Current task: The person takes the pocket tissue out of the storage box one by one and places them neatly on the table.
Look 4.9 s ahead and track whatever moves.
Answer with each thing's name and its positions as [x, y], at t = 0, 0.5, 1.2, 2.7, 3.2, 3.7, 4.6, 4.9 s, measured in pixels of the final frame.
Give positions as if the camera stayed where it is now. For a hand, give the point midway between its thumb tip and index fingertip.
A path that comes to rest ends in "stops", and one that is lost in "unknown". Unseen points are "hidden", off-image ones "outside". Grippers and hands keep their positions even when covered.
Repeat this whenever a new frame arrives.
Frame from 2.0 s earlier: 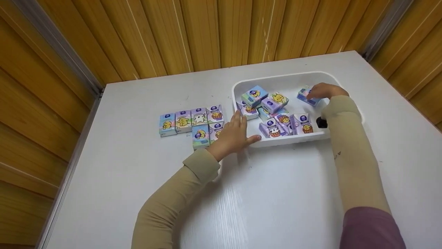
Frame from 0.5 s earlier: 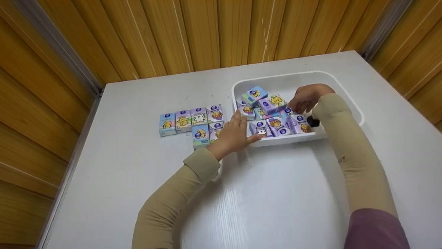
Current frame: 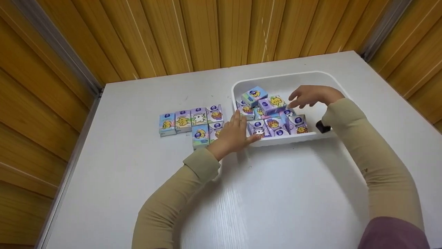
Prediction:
purple tissue pack with white cat in basket: [258, 129] [258, 129] [258, 129] [259, 128] [260, 129] [261, 128] [250, 114] [235, 113]

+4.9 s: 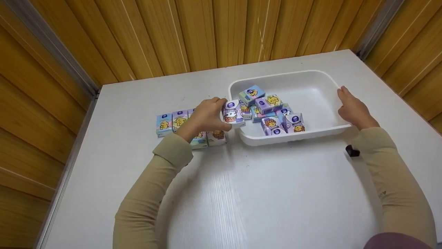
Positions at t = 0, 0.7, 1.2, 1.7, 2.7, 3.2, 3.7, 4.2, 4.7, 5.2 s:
purple tissue pack with white cat in basket: [232, 113] [203, 123] [185, 130] [178, 138] stops
left hand: [235, 117] [205, 125] [187, 131] [179, 138] [185, 141] [203, 133] [233, 126] [258, 124] [272, 126] [273, 127]

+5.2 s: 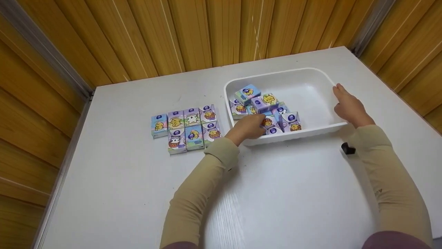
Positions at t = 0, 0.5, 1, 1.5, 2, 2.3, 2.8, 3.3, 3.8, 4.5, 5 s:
purple tissue pack with yellow animal in basket: [270, 124] [270, 127] [271, 128] [270, 128] [271, 128] [272, 129] [273, 117] [259, 107] [220, 104] [182, 118] [163, 129]
left hand: [270, 126] [268, 128] [263, 124] [266, 126] [268, 129] [271, 129] [268, 119] [253, 112] [214, 106] [176, 121] [157, 132]

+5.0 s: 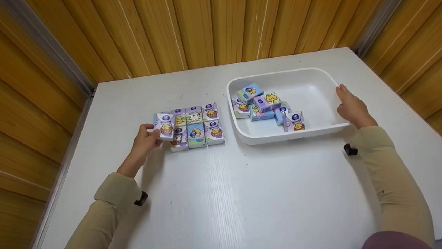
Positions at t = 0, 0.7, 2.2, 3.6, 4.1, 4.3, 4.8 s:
purple tissue pack with yellow animal in basket: [165, 127] [160, 143] stops
left hand: [159, 129] [152, 145] [163, 137] [251, 120] [275, 122] [282, 124] [289, 122]

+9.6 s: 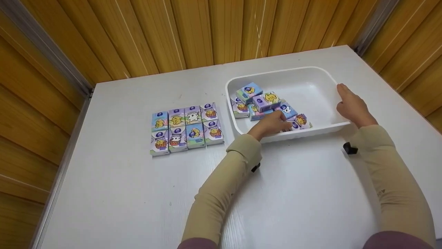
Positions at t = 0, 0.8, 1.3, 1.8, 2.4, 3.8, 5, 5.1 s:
purple tissue pack with yellow animal in basket: [299, 123] [304, 124] [305, 124] [305, 123] [306, 123] [280, 110] [235, 128] [232, 134]
left hand: [293, 126] [300, 127] [299, 125] [299, 127] [302, 128] [274, 102] [234, 116] [232, 122]

